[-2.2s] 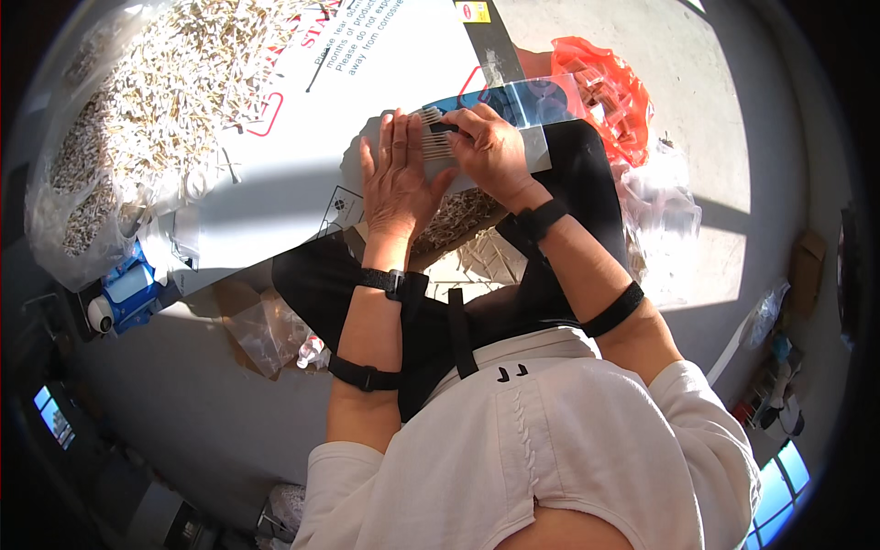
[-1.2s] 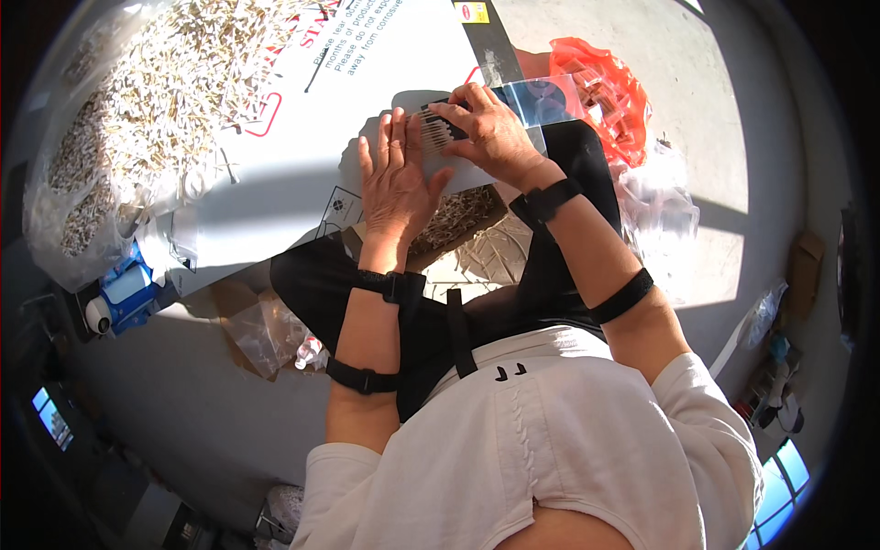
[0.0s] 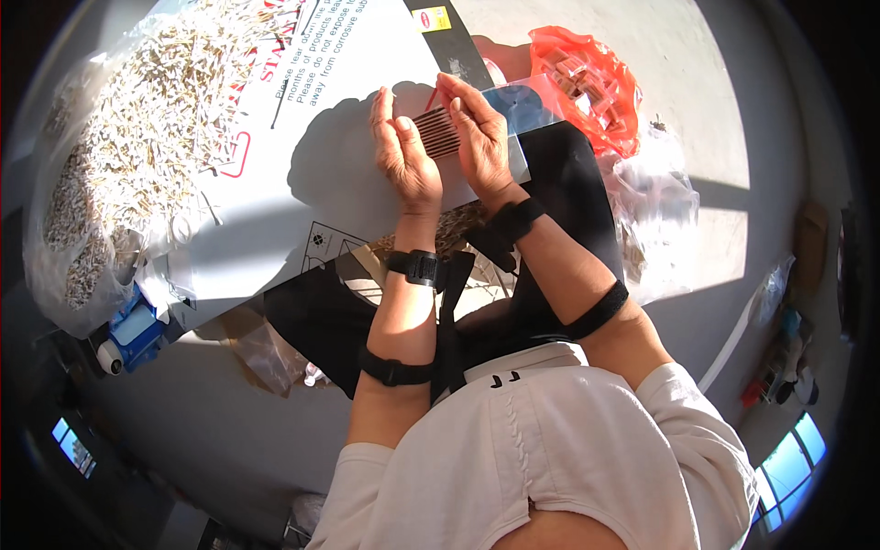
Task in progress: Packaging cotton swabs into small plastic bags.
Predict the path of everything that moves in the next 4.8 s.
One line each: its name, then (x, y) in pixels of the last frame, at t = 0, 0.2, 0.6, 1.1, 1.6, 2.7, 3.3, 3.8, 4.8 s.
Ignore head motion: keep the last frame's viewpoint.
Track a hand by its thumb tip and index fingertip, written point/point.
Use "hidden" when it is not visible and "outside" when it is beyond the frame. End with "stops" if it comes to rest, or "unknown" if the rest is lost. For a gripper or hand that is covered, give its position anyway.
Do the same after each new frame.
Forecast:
row of cotton swabs: (435, 132) (447, 128) (447, 134) (450, 129) (447, 126) (479, 119) (495, 112) stops
small clear plastic bag: (525, 104) (525, 104) (525, 104) (516, 96) (500, 102) (498, 110) (500, 112) (496, 115) (510, 108)
yellow and white label card: (430, 19) (430, 19) (430, 19) (430, 19) (430, 19) (430, 19) (430, 19) (430, 19) (447, 38)
left hand: (402, 118)/(385, 90) (408, 113)/(391, 84) (469, 156)/(430, 104) (469, 158)/(433, 106) (474, 153)/(433, 103) (500, 137)/(461, 86) (458, 107)/(426, 73) (445, 94)/(421, 71) (448, 52)/(447, 38)

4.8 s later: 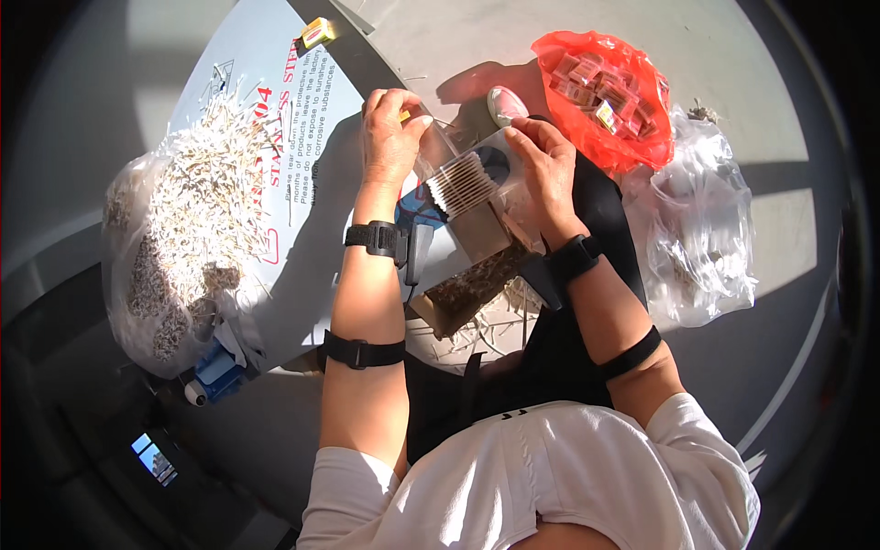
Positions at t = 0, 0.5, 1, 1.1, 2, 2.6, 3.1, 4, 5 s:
yellow and white label card: (403, 115) (421, 102) (427, 195) (427, 201) (438, 195) (436, 194) (444, 183) (458, 185) (458, 185)
left hand: (421, 120)/(415, 106) (410, 111)/(402, 101) (412, 189)/(410, 203) (412, 195)/(411, 209) (416, 186)/(419, 198) (413, 190)/(417, 201) (429, 178)/(429, 189) (469, 210)/(406, 183) (302, 213)/(290, 210)
right hand: (507, 128)/(506, 124) (424, 99)/(432, 97) (505, 156)/(525, 142) (497, 153)/(511, 148) (471, 161)/(476, 167) (467, 173)/(468, 168) (469, 170)/(473, 170) (477, 147)/(470, 168) (414, 218)/(415, 204)

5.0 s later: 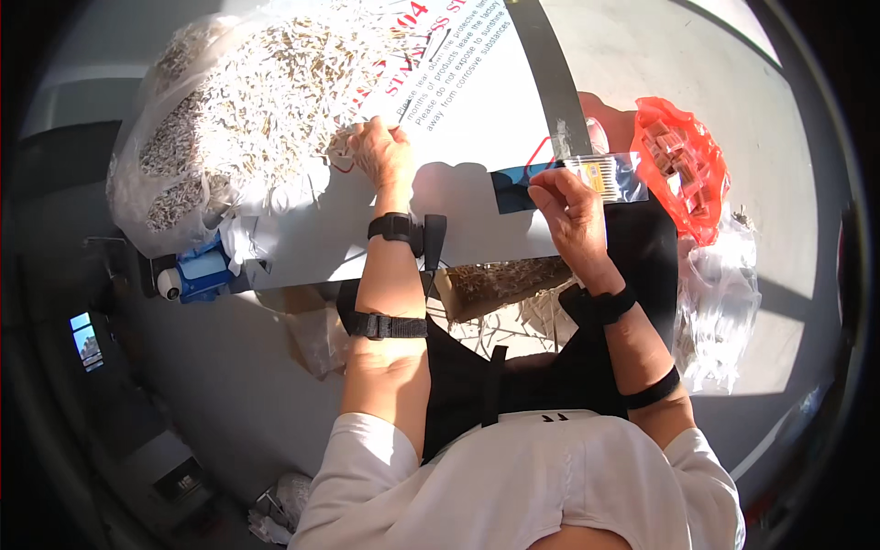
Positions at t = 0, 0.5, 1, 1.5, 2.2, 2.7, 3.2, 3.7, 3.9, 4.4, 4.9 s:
bunch of cotton swabs: hidden hidden (331, 114) (398, 156) (406, 151) (432, 173) (428, 174) (430, 176) (448, 171) (456, 172) (476, 170)
left hand: (398, 136)/(387, 128) (366, 152)/(340, 144) (347, 118)/(343, 126) (416, 173)/(397, 170) (439, 137)/(425, 134) (430, 200)/(412, 153) (430, 184)/(417, 169) (396, 163)/(388, 155) (417, 164)/(414, 148) (426, 189)/(424, 184) (451, 178)/(452, 169)
right hand: (540, 187)/(545, 175) (477, 181)/(479, 174) (485, 182)/(490, 177) (480, 178)/(485, 170) (478, 183)/(486, 184) (491, 178)/(481, 143) (447, 172)/(440, 160) (463, 163)/(465, 156) (480, 163)/(471, 149) (495, 185)/(511, 186) (506, 171)/(512, 168)

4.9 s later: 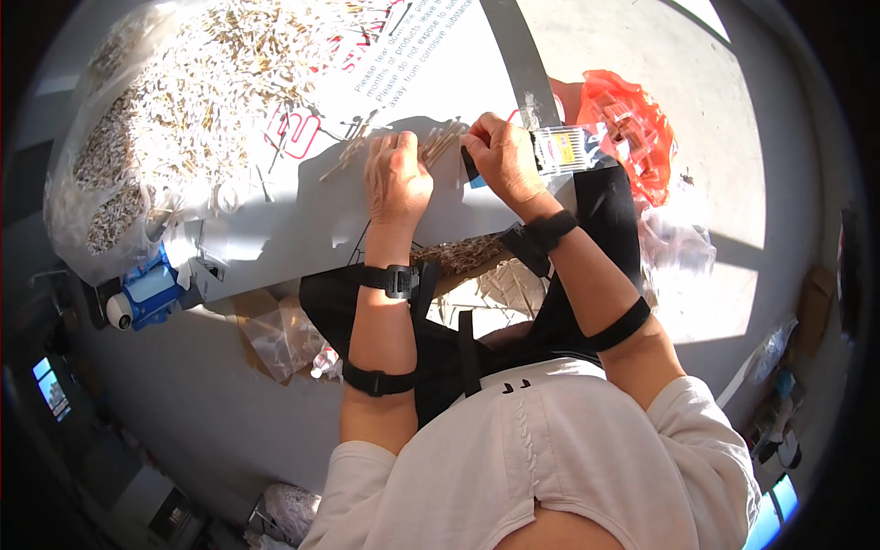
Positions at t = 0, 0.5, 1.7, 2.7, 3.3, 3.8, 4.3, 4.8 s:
bunch of cotton swabs: (436, 146) (439, 147) (451, 151) (446, 161) stops
left hand: (408, 155)/(410, 146) (424, 155)/(406, 129) (461, 167)/(424, 128) (381, 140)/(371, 136) (398, 135)/(403, 87) (406, 133)/(388, 115) (386, 142)/(376, 130) (400, 153)/(391, 149)
right hand: (467, 145)/(471, 141) (447, 121)/(432, 103) (476, 158)/(480, 159) (479, 149)/(480, 136) stops

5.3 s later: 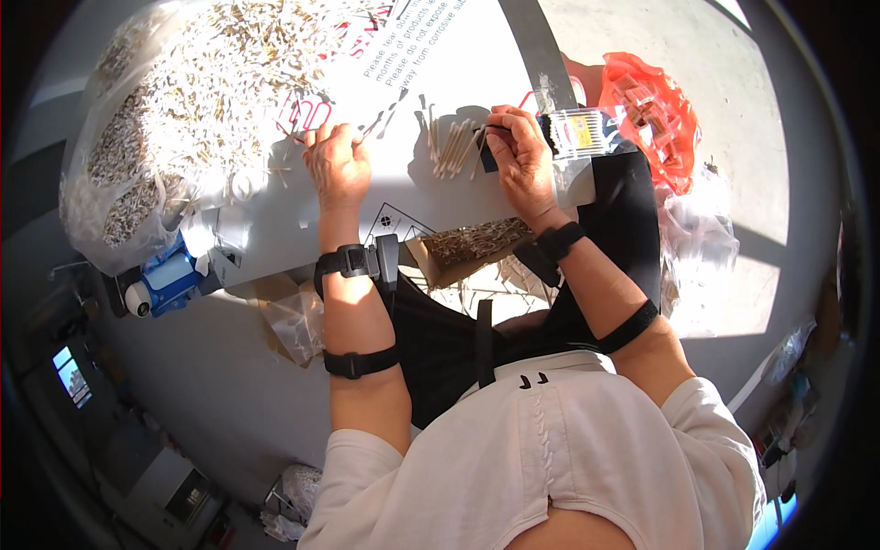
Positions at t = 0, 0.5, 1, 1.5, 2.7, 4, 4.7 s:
left hand: (357, 148)/(357, 127) (336, 135)/(328, 138) (358, 122)/(356, 121) (442, 129)/(400, 99) (425, 140)/(388, 116) (454, 173)/(449, 174) (439, 144)/(436, 137)

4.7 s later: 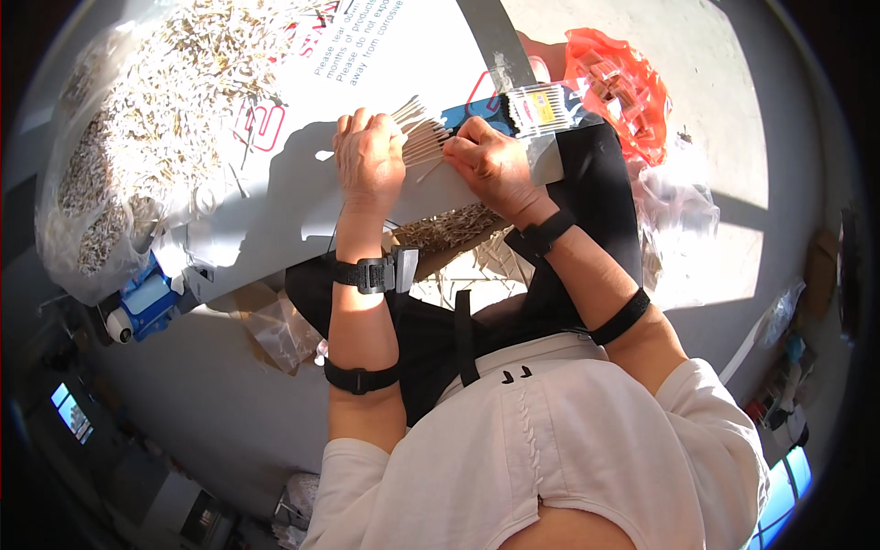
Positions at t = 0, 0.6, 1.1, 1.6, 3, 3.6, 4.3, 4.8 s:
left hand: (396, 136)/(392, 128) (445, 138)/(407, 95) (408, 127)/(359, 97) (371, 115)/(334, 89) (434, 134)/(407, 87) (414, 122)/(371, 84) (457, 159)/(414, 102) (366, 107)/(349, 82)
right hand: (453, 156)/(457, 158) (457, 123)/(457, 116) (457, 94)/(445, 73) (430, 94)/(426, 71) (440, 83)/(430, 78) (455, 106)/(447, 97) (455, 126)/(453, 126) (434, 91)/(425, 67)

